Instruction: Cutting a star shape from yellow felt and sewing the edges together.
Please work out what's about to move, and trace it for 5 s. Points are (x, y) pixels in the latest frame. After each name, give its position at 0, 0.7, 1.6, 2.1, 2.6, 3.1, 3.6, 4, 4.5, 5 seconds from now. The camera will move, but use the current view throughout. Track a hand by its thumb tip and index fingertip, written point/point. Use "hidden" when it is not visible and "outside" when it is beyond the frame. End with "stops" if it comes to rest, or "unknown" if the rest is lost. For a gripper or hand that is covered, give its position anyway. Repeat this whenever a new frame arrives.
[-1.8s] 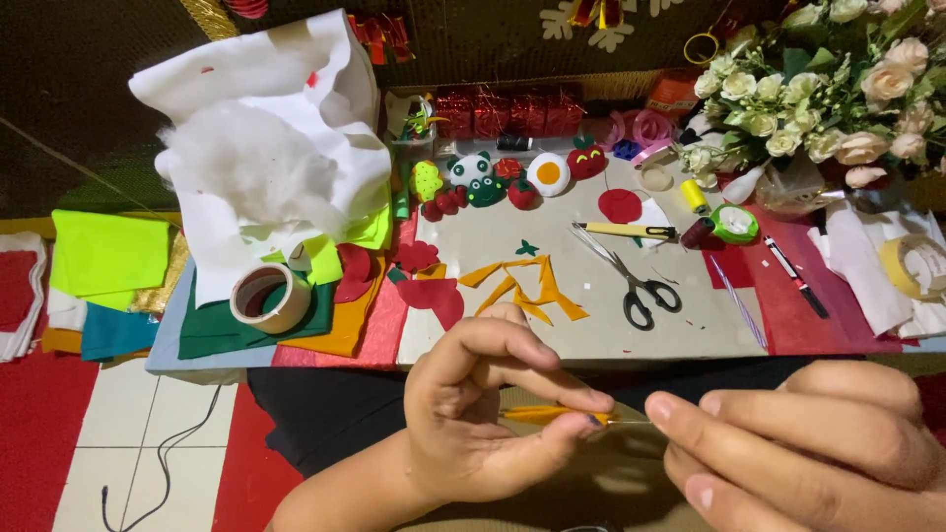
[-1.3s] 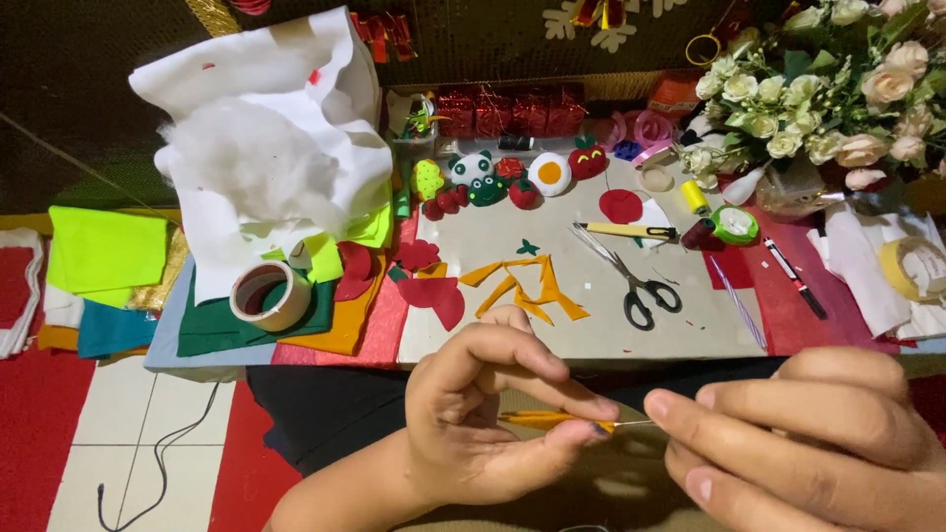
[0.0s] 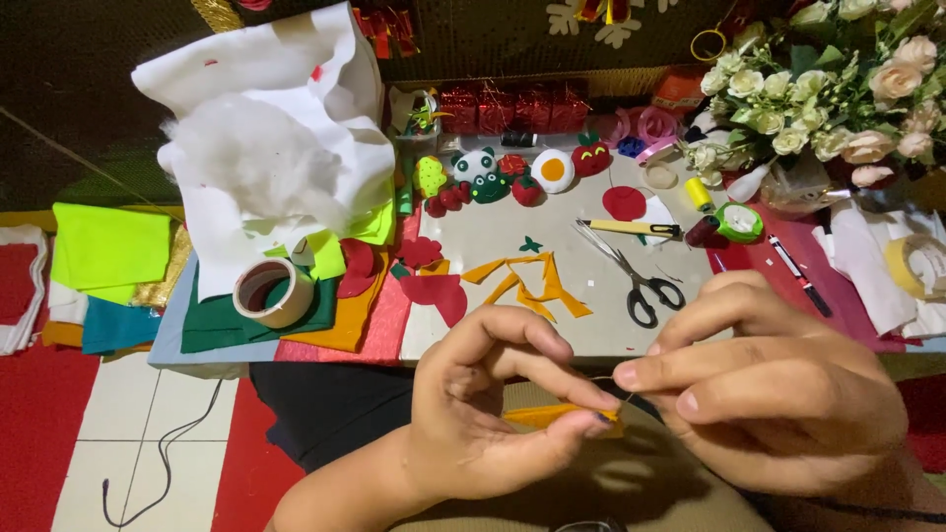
yellow felt star: (560, 415) (579, 390) (579, 386) (573, 377) (559, 349) (567, 371) stops
sewing needle with thread: (627, 400) hidden (615, 363) (622, 354) (613, 364) (604, 374) (594, 385) (596, 381) (598, 376) (600, 372)
left hand: (597, 426)/(550, 357) (565, 390)/(508, 349) (574, 387)/(539, 313) (567, 394)/(544, 274) (550, 344)/(557, 324) (570, 370)/(561, 326) (566, 378)/(561, 333) (570, 376)/(560, 335) (571, 374)/(553, 337) (577, 374)/(550, 343)
right hand: (659, 409)/(684, 400) (590, 457)/(606, 355) (598, 411)/(611, 388) (604, 397)/(612, 373) (665, 381)/(622, 338) (660, 412)/(621, 369) (653, 398)/(609, 377) (641, 410)/(607, 364) (629, 388)/(603, 366) (632, 380)/(613, 361)

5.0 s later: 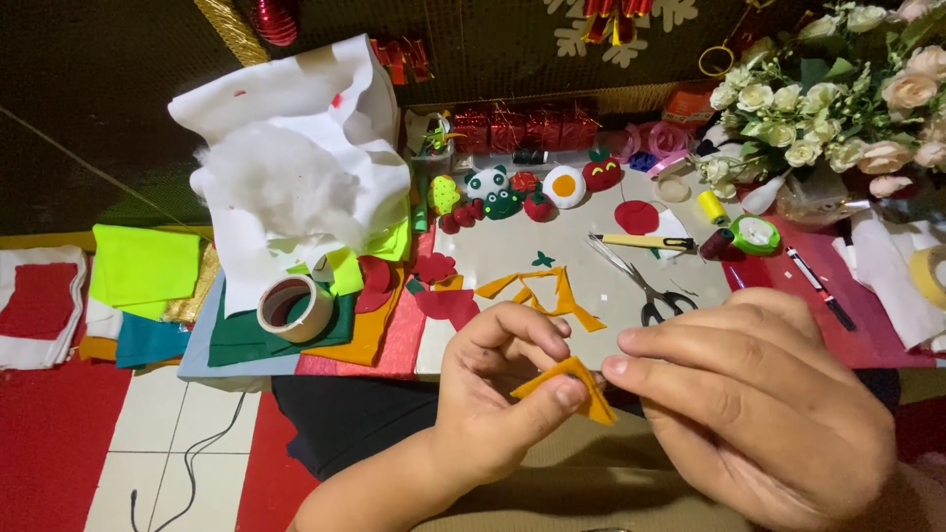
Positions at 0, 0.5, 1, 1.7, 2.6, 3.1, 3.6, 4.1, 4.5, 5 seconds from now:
yellow felt star: (572, 386) (574, 386) (578, 384) (565, 380) (547, 332) (558, 375) (557, 395) stops
sewing needle with thread: (605, 383) (607, 384) hidden hidden hidden (605, 394) (610, 399) (616, 405) (622, 410) (587, 403)
left hand: (583, 386)/(557, 355) (584, 387)/(560, 358) (587, 385)/(563, 359) (594, 382)/(524, 350) (553, 331)/(489, 329) (552, 365)/(488, 357) (543, 393)/(475, 380) (539, 393)/(472, 381) (547, 390)/(481, 365) (553, 392)/(493, 361)
right hand: (635, 391)/(616, 372) (638, 385)/(616, 371) (628, 376)/(617, 368) (623, 419)/(609, 385) outside (647, 411)/(646, 394) (603, 413)/(643, 415) (601, 411)/(643, 414) (646, 404)/(632, 379) (637, 425)/(613, 381)

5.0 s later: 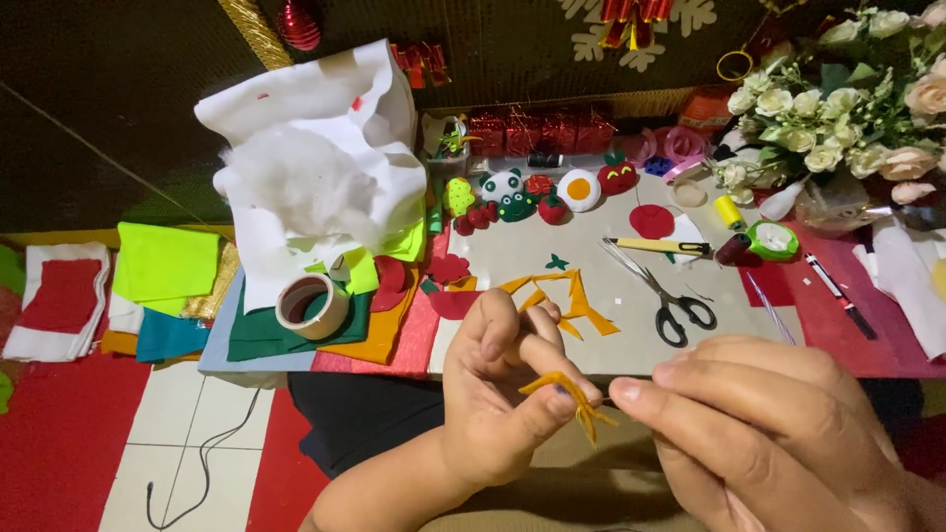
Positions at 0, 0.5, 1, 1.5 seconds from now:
right hand: (654, 426)/(631, 382) (647, 414)/(621, 375) (636, 413)/(620, 377) (609, 408)/(612, 383)

